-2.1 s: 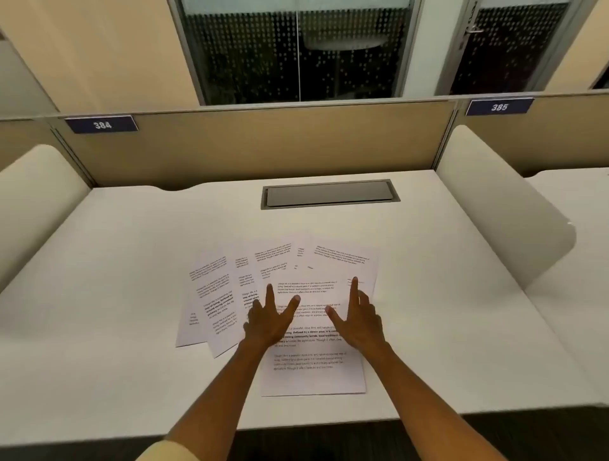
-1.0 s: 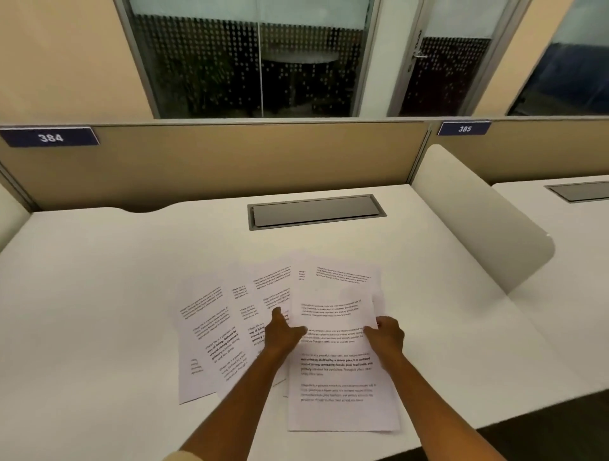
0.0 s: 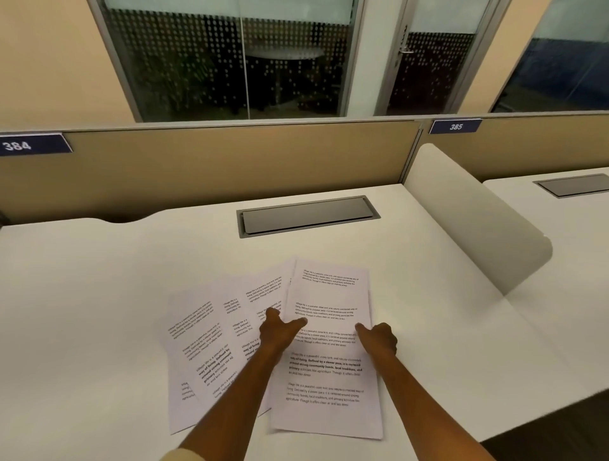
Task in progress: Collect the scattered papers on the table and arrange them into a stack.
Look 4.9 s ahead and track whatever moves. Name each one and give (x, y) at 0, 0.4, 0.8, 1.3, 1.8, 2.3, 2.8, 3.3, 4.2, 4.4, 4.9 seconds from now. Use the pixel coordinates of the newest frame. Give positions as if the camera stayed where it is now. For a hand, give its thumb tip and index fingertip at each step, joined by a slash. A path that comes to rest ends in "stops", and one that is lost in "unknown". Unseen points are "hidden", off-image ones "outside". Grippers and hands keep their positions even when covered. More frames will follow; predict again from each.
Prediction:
stack of printed white papers: (327, 347) (326, 339) (305, 336) (284, 339) (271, 347) (263, 348) (266, 347) (263, 346) (283, 253) (287, 238) (288, 252)
left hand: (306, 318)/(279, 312) (299, 329)/(290, 316) (267, 328)/(262, 321) (209, 344)/(182, 350) (226, 327)/(197, 337) (222, 329)/(201, 338) (239, 314)/(213, 330) (241, 324)/(217, 324) (247, 253)/(240, 245) (252, 239)/(244, 234) (255, 245)/(245, 240)
right hand: (357, 325)/(366, 336) (347, 315)/(360, 322) (323, 321)/(335, 307) (301, 311)/(320, 300) (286, 310)/(305, 301) (289, 311)/(308, 307) (282, 300)/(302, 310) (271, 312)/(287, 318) (314, 245)/(321, 237) (321, 235)/(327, 226) (316, 250)/(325, 235)

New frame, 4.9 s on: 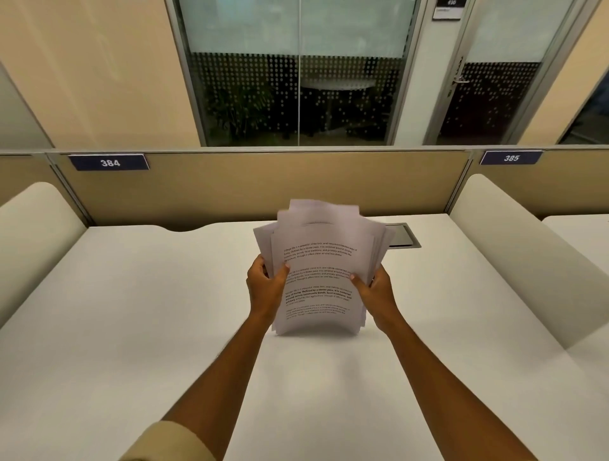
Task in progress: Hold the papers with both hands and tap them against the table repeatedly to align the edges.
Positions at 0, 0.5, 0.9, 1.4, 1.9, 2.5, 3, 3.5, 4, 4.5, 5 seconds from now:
stack of printed white papers: (320, 272) (320, 277) (323, 279) (323, 279) (323, 279) (320, 271) (321, 280) (322, 285) (313, 261) (308, 264) (326, 272)
left hand: (290, 262)/(281, 257) (284, 242)/(283, 246) (284, 220)/(282, 246) (283, 224)/(287, 243) (299, 255)/(290, 249) (291, 254)/(285, 253) (291, 277)/(290, 269) (293, 289)/(290, 281) (282, 250)/(287, 249) (294, 240)/(297, 241) (272, 261)/(264, 240)
right hand: (348, 273)/(358, 259) (360, 252)/(354, 253) (374, 234)/(360, 251) (372, 230)/(366, 249) (349, 253)/(365, 247) (347, 261)/(359, 250) (346, 281)/(357, 274) (347, 294)/(357, 287) (357, 259)/(367, 248) (353, 251)/(355, 244) (369, 254)/(370, 249)

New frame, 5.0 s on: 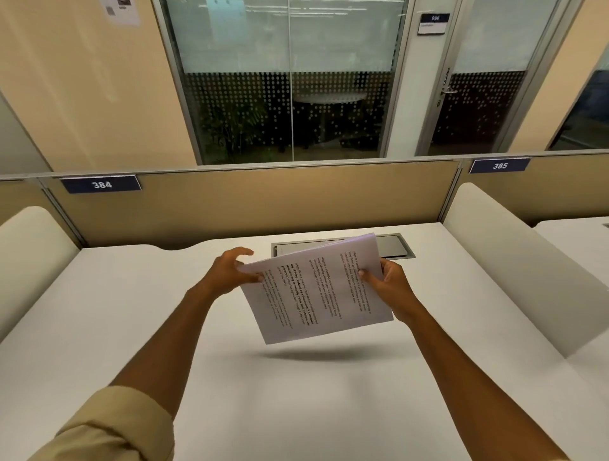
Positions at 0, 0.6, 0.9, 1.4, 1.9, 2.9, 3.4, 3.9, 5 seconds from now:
stack of printed white papers: (317, 289) (311, 301) (309, 307) (309, 300) (309, 297) (312, 274) (316, 285) (315, 301) (310, 285)
left hand: (263, 279)/(254, 258) (254, 296)/(259, 293) (253, 307)/(256, 302) (251, 312)/(253, 301) (252, 300)/(254, 296) (306, 225)/(301, 226) (280, 280)/(281, 271) (274, 301)/(279, 297) (264, 272)/(265, 279)
right hand: (360, 269)/(360, 264) (355, 291)/(360, 283) (357, 307)/(364, 296) (360, 307)/(365, 297) (360, 305)/(363, 295) (338, 263)/(338, 256) (346, 276)/(346, 268) (342, 292)/(348, 283) (350, 290)/(357, 278)

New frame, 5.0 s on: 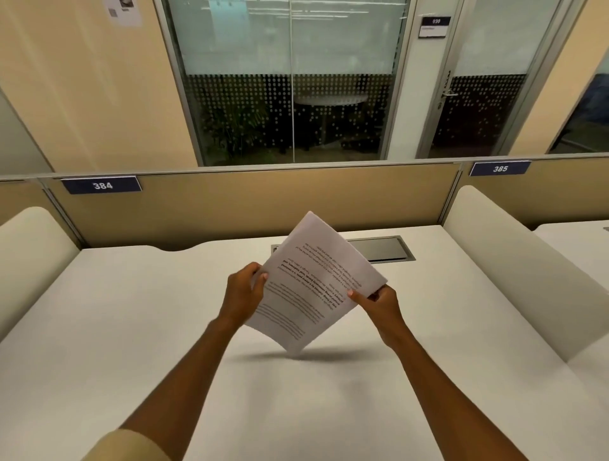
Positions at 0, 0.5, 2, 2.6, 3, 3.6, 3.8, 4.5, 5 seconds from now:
stack of printed white papers: (309, 287) (301, 292) (310, 326) (309, 323) (310, 310) (305, 314) (312, 311) (330, 296) (319, 298)
left hand: (263, 273)/(264, 280) (286, 259)/(284, 264) (255, 342)/(257, 336) (253, 337)/(254, 327) (255, 301)/(257, 297) (268, 264)/(276, 265) (278, 264)/(273, 268) (287, 312)/(289, 307) (276, 310)/(279, 304)
right hand: (349, 292)/(356, 280) (343, 293)/(346, 284) (352, 334)/(354, 322) (351, 334)/(354, 323) (355, 317)/(358, 307) (342, 302)/(339, 296) (347, 297)/(345, 298) (364, 294)/(360, 297) (355, 298)/(349, 296)

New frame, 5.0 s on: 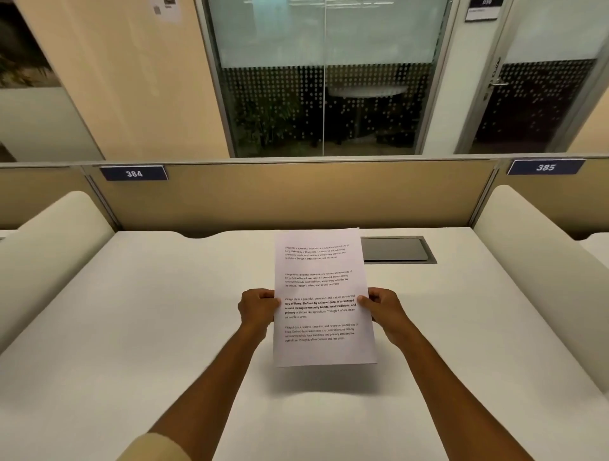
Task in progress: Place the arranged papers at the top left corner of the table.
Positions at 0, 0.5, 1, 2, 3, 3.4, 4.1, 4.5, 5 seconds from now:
stack of printed white papers: (322, 295) (292, 295) (215, 287) (119, 280) (119, 260) stops
left hand: (278, 303)/(281, 297) (250, 308)/(252, 302) (172, 298)/(175, 286) (83, 278)/(89, 273) (82, 261)/(89, 263) (81, 262)/(88, 263) (78, 263)/(85, 265) (80, 261)/(86, 264) (82, 259)/(84, 264)
right hand: (359, 298)/(354, 296) (329, 295)/(328, 291) (248, 286)/(249, 285) (146, 276)/(157, 272) (136, 262)/(151, 259) stops

